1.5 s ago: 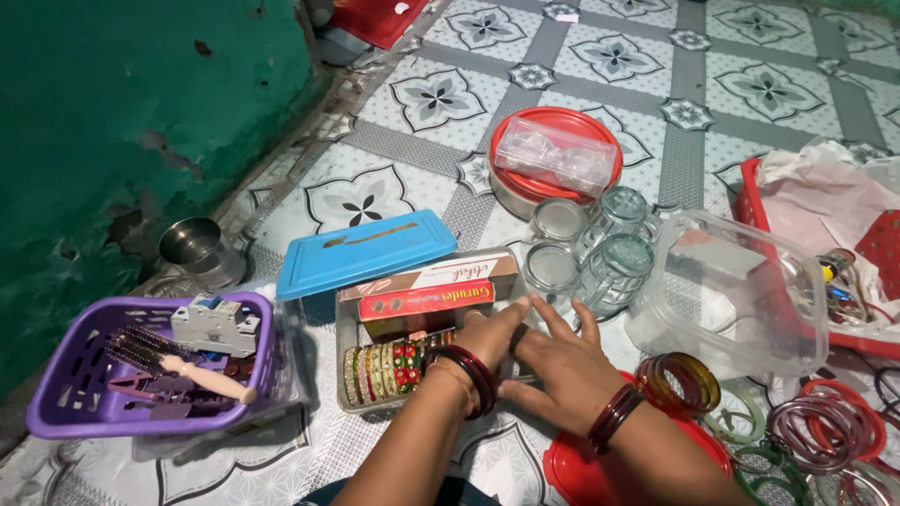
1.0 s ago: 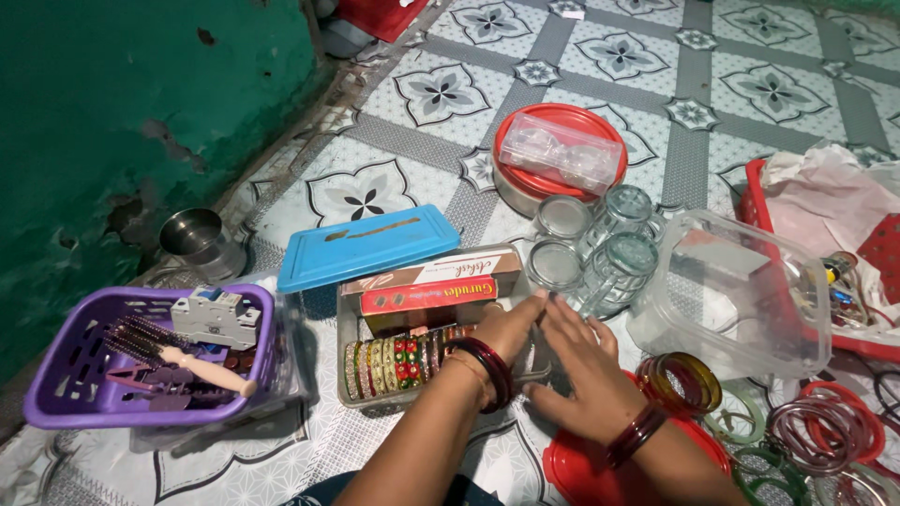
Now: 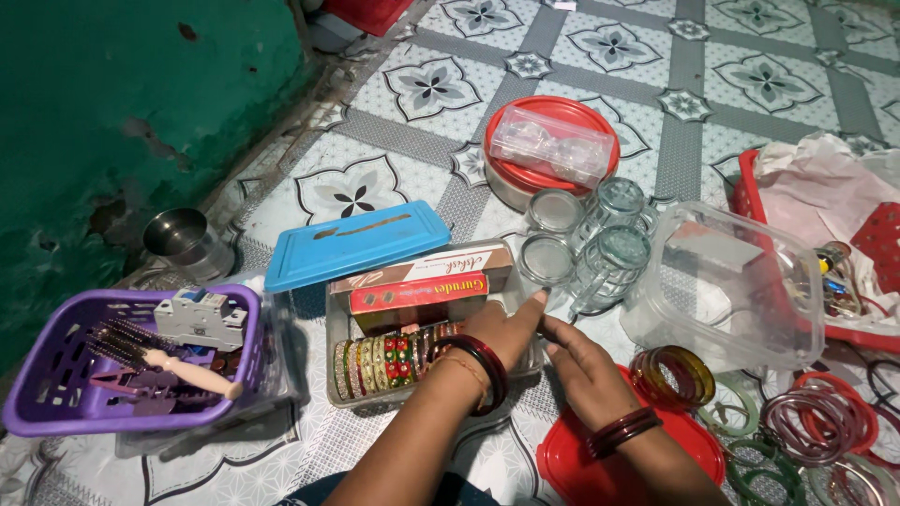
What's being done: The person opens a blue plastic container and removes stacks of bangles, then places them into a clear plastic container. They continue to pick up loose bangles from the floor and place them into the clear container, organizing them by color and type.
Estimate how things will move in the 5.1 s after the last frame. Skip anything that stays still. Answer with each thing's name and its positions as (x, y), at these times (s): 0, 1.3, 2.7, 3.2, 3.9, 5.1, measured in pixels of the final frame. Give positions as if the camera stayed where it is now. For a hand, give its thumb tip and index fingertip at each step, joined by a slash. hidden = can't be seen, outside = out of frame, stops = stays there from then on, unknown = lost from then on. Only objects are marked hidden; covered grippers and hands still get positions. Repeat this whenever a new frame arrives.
left hand: (543, 295)/(501, 315) (506, 339)/(491, 320) (820, 482)/(840, 452) outside/(887, 477) (833, 402)/(821, 381) (756, 479)/(758, 418)
right hand: (552, 352)/(541, 321) (596, 369)/(578, 337) outside (894, 501)/outside outside/(886, 479) (857, 445)/(871, 424)

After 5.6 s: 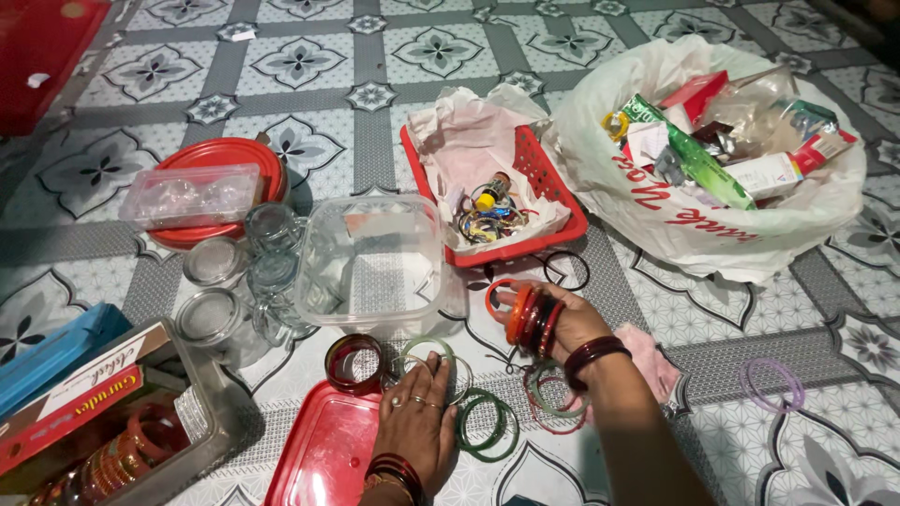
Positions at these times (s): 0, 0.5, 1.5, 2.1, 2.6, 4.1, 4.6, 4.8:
bunch of red and maroon bangles: (534, 320) (541, 314) (580, 271) (517, 348) (509, 365) (493, 361) stops
thin gold bangles: (447, 375) (447, 375) (447, 375) (447, 375) hidden (444, 352) (361, 382) (295, 391)
small black hair tie: (509, 364) (509, 364) (522, 335) (444, 235) (386, 250) (359, 287) stops
left hand: (450, 410)/(441, 360) (450, 411)/(442, 359) (513, 355)/(511, 351) (432, 228)/(433, 225) (373, 238)/(370, 229) (416, 358)/(419, 334) (341, 386)/(344, 341) (258, 404)/(266, 351)
right hand: (534, 298)/(518, 288) (541, 282)/(513, 282) (588, 274)/(584, 262) (519, 342)/(512, 326) (517, 368)/(512, 337) (450, 365)/(450, 377) (349, 450)/(344, 359) (263, 469)/(243, 372)

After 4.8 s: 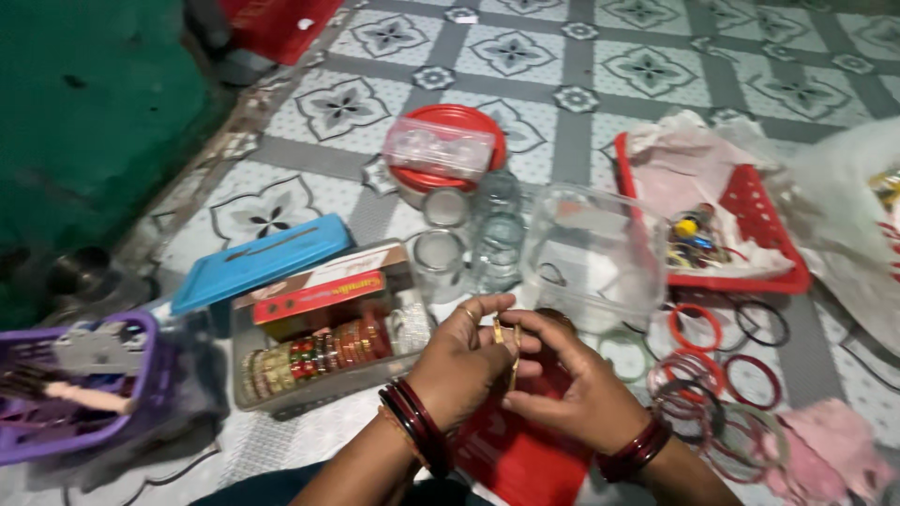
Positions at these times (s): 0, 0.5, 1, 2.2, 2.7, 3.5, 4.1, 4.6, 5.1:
pale green bangle: (748, 436) (748, 436) (748, 436) (748, 436) (748, 436) (748, 436) (748, 436) (731, 431) (682, 370)
thin gold bangles: (506, 346) (413, 327) (406, 329) (410, 336) hidden hidden hidden hidden hidden
left hand: (513, 345)/(511, 303) (393, 297)/(392, 259) (377, 344)/(371, 308) (380, 350)/(390, 314) (410, 316)/(416, 279) (413, 325)/(398, 273) (404, 321)/(405, 305) (410, 331)/(402, 311) (412, 329)/(405, 313)
right hand: (509, 401)/(510, 314) (387, 352)/(376, 278) (385, 357)/(378, 295) (401, 315)/(390, 285) (418, 328)/(403, 304) (611, 349)/(611, 326) (724, 371)/(724, 352) (742, 422)/(760, 407) (705, 367)/(709, 361)

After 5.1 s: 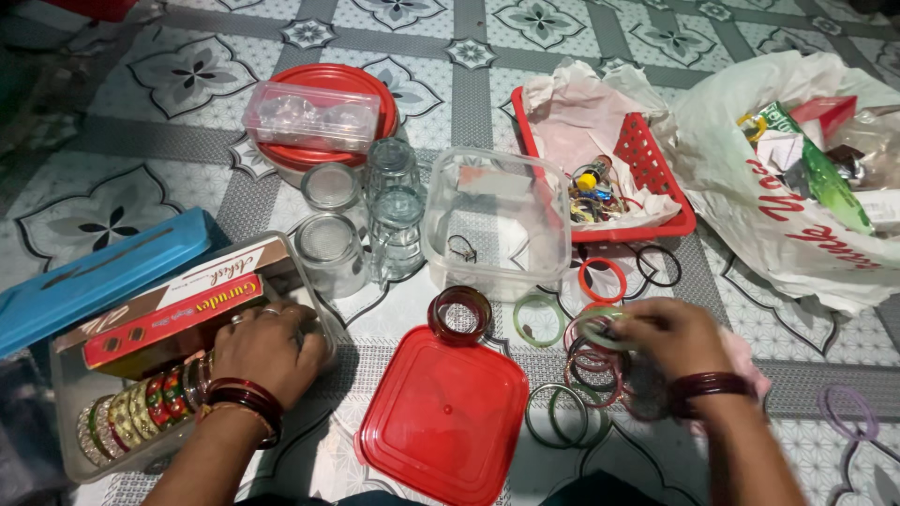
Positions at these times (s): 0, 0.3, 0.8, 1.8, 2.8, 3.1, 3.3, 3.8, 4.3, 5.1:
pale green bangle: (539, 319) (539, 319) (541, 318) (321, 306) (318, 326) (310, 327) (311, 329) stops
pale green bangle: (602, 332) (549, 314) (539, 314) (302, 307) (307, 326) (300, 328) (304, 330) (312, 333) stops
left hand: (316, 339)/(307, 320) (315, 338)/(304, 321) (319, 339)/(306, 321) (320, 353)/(310, 317) (325, 354)/(309, 297) (320, 351)/(317, 301) (324, 344)/(307, 286) (313, 314)/(317, 282) (337, 353)/(313, 300) (321, 374)/(301, 294)
right hand: (622, 326)/(625, 318) (551, 334)/(559, 319) (535, 348)/(539, 335) (322, 316)/(330, 316) (322, 325)/(319, 294) (317, 329)/(307, 295) (314, 343)/(307, 306) (356, 302)/(344, 283) (341, 320)/(337, 290) (332, 316)/(325, 287)

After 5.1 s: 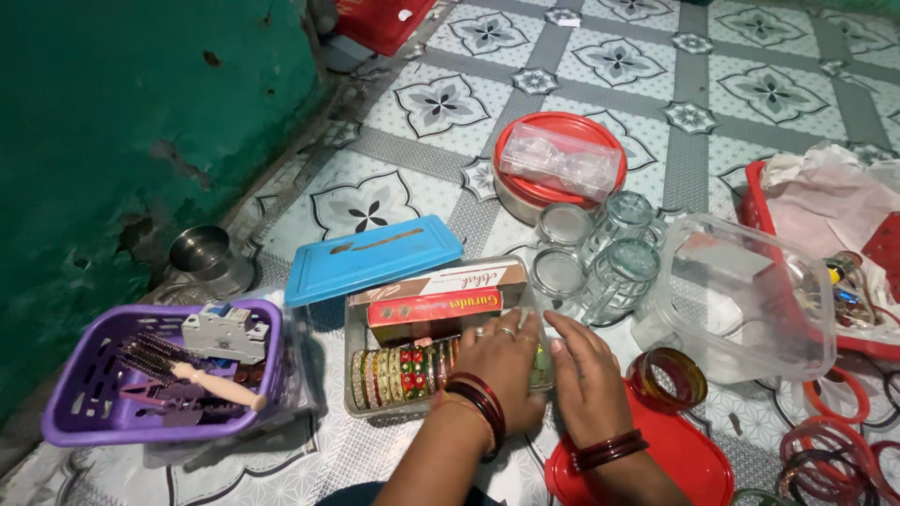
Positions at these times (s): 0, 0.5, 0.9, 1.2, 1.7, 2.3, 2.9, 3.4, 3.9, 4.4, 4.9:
blue plastic lid: (373, 260) (373, 260) (373, 260) (373, 260) (374, 257) (357, 255) (358, 194) (460, 305) (443, 316) (428, 320) (421, 313)
red Gurudev cardboard box: (435, 306) (435, 305) (436, 306) (454, 304) (454, 301) (454, 301) (454, 301) hidden hidden hidden hidden
left hand: (533, 395)/(526, 316) (449, 317)/(460, 306) (457, 314)/(461, 295) (478, 310)/(481, 295) (422, 286)/(409, 255) (392, 259)/(398, 230) (369, 202)/(364, 167) (507, 337)/(504, 300) (351, 288)/(330, 279) (340, 282)/(328, 281) (340, 273)/(332, 284)
right hand: (557, 345)/(552, 316) (519, 354)/(519, 320) (508, 372)/(509, 334) (506, 369)/(508, 331) (553, 355)/(565, 303) (465, 399)/(468, 336) (591, 282)/(550, 268) (585, 291)/(570, 275) (523, 332)/(535, 299) (515, 326)/(526, 297) (416, 335)/(432, 272)

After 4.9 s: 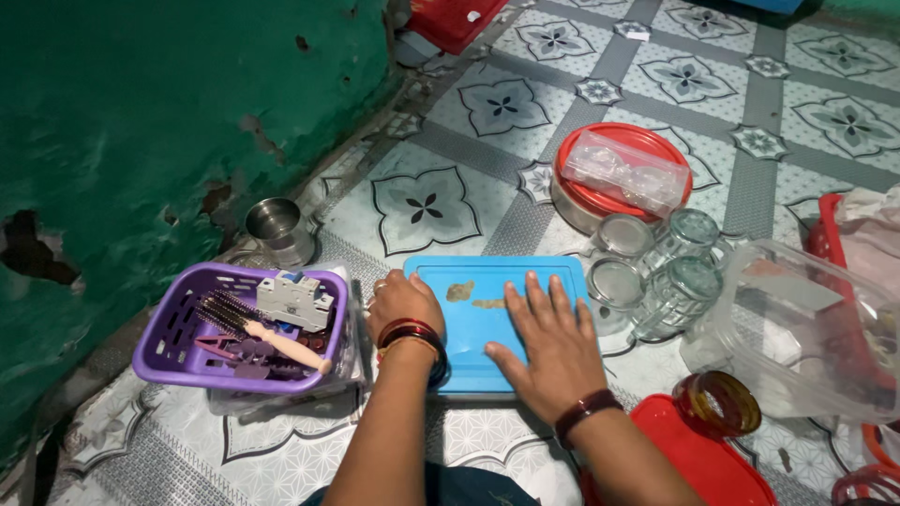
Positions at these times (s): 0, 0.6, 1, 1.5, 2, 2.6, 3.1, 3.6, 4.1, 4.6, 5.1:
stack of amber and dark red bangles: (717, 405) (717, 405) (717, 405) (717, 405) (717, 405) (717, 405) (717, 405) (717, 405) (737, 422) (727, 418) outside
left hand: (415, 274)/(403, 282) (418, 263)/(400, 260) (426, 270)/(417, 262) (474, 285)/(464, 264) (493, 293)/(464, 254) (537, 331)/(524, 285) (570, 404)/(556, 313) (541, 362)/(547, 298) (746, 464)/(780, 418) (756, 451)/(765, 424) outside/(823, 421)
right hand: (491, 345)/(511, 283) (493, 321)/(532, 252) (507, 324)/(542, 267) (504, 329)/(552, 269) (506, 329)/(551, 267) (550, 317)/(550, 277) (568, 317)/(552, 288) (747, 418)/(733, 369) outside outside outside

